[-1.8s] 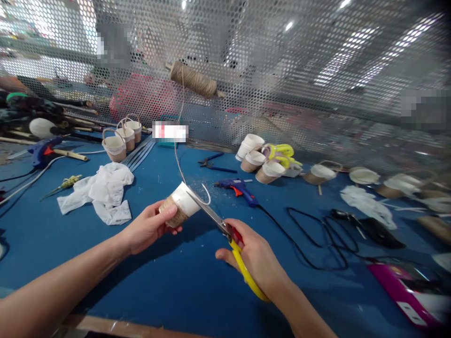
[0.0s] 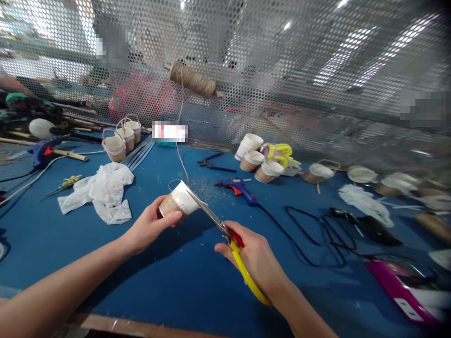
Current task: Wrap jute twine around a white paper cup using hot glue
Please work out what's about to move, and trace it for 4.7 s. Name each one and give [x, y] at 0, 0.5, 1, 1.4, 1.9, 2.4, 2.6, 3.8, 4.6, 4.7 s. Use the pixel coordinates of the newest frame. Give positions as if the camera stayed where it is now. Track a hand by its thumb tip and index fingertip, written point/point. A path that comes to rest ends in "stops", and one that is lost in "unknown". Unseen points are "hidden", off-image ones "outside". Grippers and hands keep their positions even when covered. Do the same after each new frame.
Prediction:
left hand: [182, 211]/[179, 200] [178, 204]/[183, 208] [179, 206]/[182, 207] [179, 204]/[181, 205] [180, 208]/[183, 206] [179, 209]/[183, 206] [179, 207]/[182, 203] [175, 201]/[184, 203] [180, 206]/[185, 203] [178, 206]/[183, 201]

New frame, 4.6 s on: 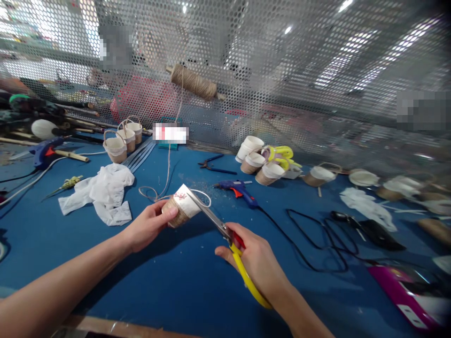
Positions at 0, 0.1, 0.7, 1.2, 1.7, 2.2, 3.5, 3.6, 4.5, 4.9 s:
thin white paper rim strip: hidden hidden [204, 179] [204, 193] [204, 192] [204, 183] [205, 193] [205, 190] [204, 199] [203, 194]

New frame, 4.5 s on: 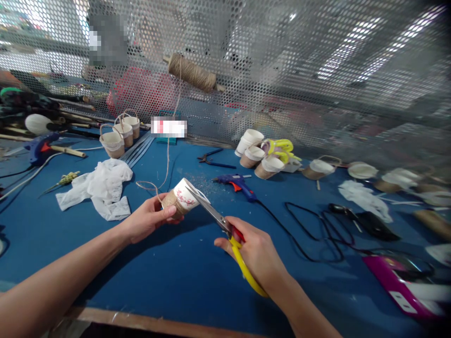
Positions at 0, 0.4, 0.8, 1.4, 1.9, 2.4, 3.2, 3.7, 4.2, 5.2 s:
white paper cup wrapped with twine: [180, 199] [180, 198] [179, 198] [176, 190] [158, 176] [162, 184] [170, 191] [174, 195] [180, 207] [185, 209]
large red and yellow scissors: [230, 233] [230, 233] [230, 234] [236, 222] [232, 241] [257, 241] [264, 262] stops
thin white paper rim strip: [203, 193] [202, 188] [202, 189] [205, 189] [191, 200] [191, 200] [205, 201] [216, 207] hidden hidden
left hand: [178, 208]/[181, 200] [178, 208]/[181, 199] [178, 208]/[180, 198] [167, 190]/[177, 192] [141, 168]/[165, 178] [148, 176]/[169, 183] [156, 183]/[172, 187] [159, 191]/[174, 186] [166, 206]/[178, 195] [177, 215]/[183, 199]
right hand: [214, 238]/[222, 229] [213, 236]/[221, 230] [213, 237]/[223, 232] [222, 229]/[229, 220] [233, 256]/[230, 238] [263, 252]/[252, 229] [218, 208]/[219, 206] [243, 207]/[243, 204] unknown

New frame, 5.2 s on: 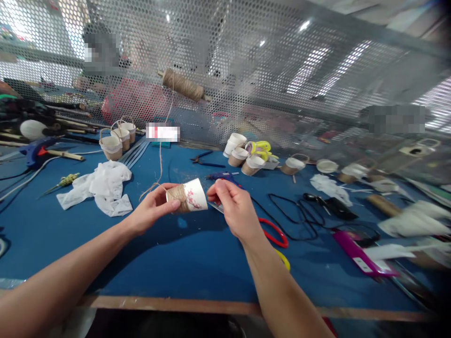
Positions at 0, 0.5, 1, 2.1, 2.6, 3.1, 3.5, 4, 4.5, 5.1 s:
white paper cup wrapped with twine: [187, 197] [186, 198] [186, 198] [188, 194] [198, 191] [187, 213] [183, 200] [174, 185] [175, 187] [177, 191]
large red and yellow scissors: [266, 232] [266, 232] [266, 232] [266, 232] [266, 232] [266, 232] [266, 232] [244, 232] [233, 216] [221, 198]
left hand: [180, 202]/[183, 190] [176, 192]/[188, 191] [175, 190]/[189, 197] [173, 188]/[192, 207] [188, 215]/[181, 222] [178, 211]/[192, 207] [176, 205]/[185, 195] [172, 191]/[176, 182] [172, 193]/[176, 183] [173, 192]/[181, 189]
right hand: [212, 183]/[208, 198] [204, 190]/[206, 199] [214, 188]/[210, 199] [209, 196]/[206, 199] [209, 194]/[207, 197] [205, 202]/[201, 209] [218, 182]/[214, 180] [222, 213]/[226, 211] unknown

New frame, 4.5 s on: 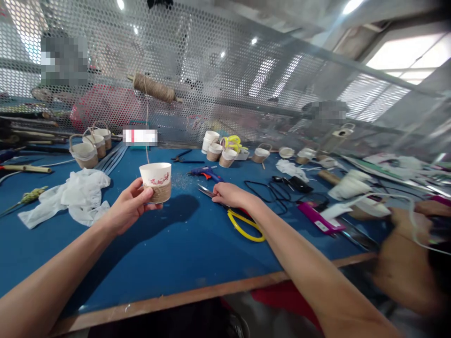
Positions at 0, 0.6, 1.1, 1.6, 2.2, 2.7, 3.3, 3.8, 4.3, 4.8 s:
white paper cup wrapped with twine: [156, 182] [159, 186] [158, 182] [166, 189] [163, 187] [163, 188] [163, 187] [163, 186] [162, 185] [165, 189]
large red and yellow scissors: [217, 202] [207, 188] stops
blue hot glue gun: [206, 173] [205, 171] [209, 159] [180, 159] [177, 176] [168, 173] [157, 164] [174, 174] [180, 178] [159, 165]
left hand: [154, 188]/[157, 179] [155, 186]/[163, 184] [149, 174]/[162, 182] [165, 182]/[167, 186] [168, 191]/[160, 186] [168, 193]/[158, 186] [166, 191]/[158, 187] [165, 188]/[159, 186] [162, 185]/[160, 187] [167, 192]/[161, 191]

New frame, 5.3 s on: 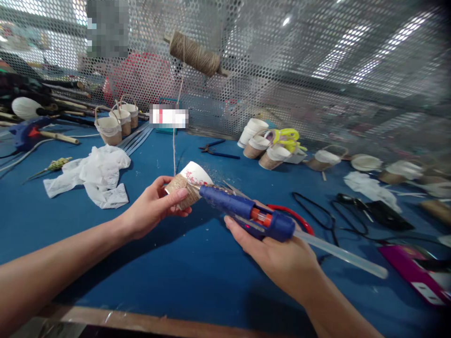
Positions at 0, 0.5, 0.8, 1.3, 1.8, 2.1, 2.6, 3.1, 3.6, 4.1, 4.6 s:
left hand: [189, 190]/[183, 186] [180, 178]/[186, 178] [178, 178]/[187, 177] [177, 180]/[187, 177] [188, 187]/[183, 188] [192, 192]/[181, 187] [182, 180]/[188, 180] [177, 176]/[190, 177] [175, 173]/[189, 175] [179, 179]/[190, 178] [172, 173]/[191, 179]

